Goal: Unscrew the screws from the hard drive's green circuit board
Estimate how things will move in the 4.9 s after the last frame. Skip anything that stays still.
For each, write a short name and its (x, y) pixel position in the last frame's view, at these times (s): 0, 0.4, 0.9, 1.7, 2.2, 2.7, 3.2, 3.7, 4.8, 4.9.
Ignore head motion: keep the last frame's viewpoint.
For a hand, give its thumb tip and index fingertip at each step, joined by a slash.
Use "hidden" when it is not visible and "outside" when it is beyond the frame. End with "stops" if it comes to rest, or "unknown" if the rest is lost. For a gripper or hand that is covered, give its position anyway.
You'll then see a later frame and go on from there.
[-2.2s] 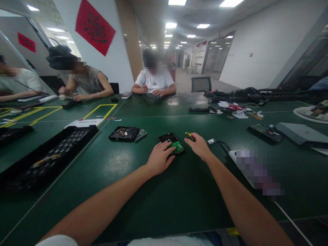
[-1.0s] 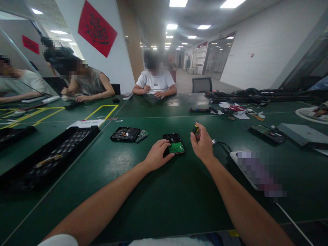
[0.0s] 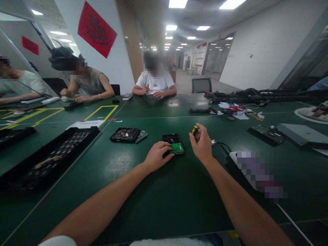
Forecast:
right hand: (192, 134)/(197, 123) (192, 134)/(196, 124) (194, 133)/(200, 122) (188, 136)/(195, 124) (188, 136)/(195, 124) (189, 137)/(194, 124) (189, 136)/(193, 123) (188, 136)/(193, 123) (188, 136)/(189, 126) (188, 136)/(191, 125)

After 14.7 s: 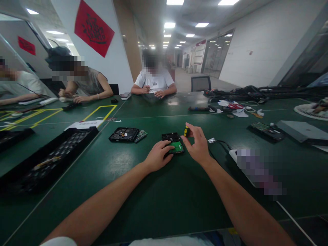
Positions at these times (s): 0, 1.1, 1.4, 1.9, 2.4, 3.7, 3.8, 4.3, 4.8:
yellow and black screwdriver: (187, 132) (188, 131) (188, 132) (187, 131) (188, 131) (191, 130) (193, 129) stops
left hand: (172, 155)/(174, 147) (172, 155)/(175, 147) (172, 155)/(175, 147) (172, 155)/(175, 147) (172, 155)/(175, 147) (175, 153)/(176, 145) (176, 154)/(176, 145) (171, 149)/(173, 144) (177, 159)/(177, 147)
right hand: (185, 136)/(187, 123) (187, 135)/(189, 123) (185, 136)/(189, 124) (185, 136)/(188, 122) (186, 136)/(188, 122) (189, 133)/(192, 121) (190, 133)/(192, 122) (191, 132)/(193, 122) (191, 133)/(194, 120)

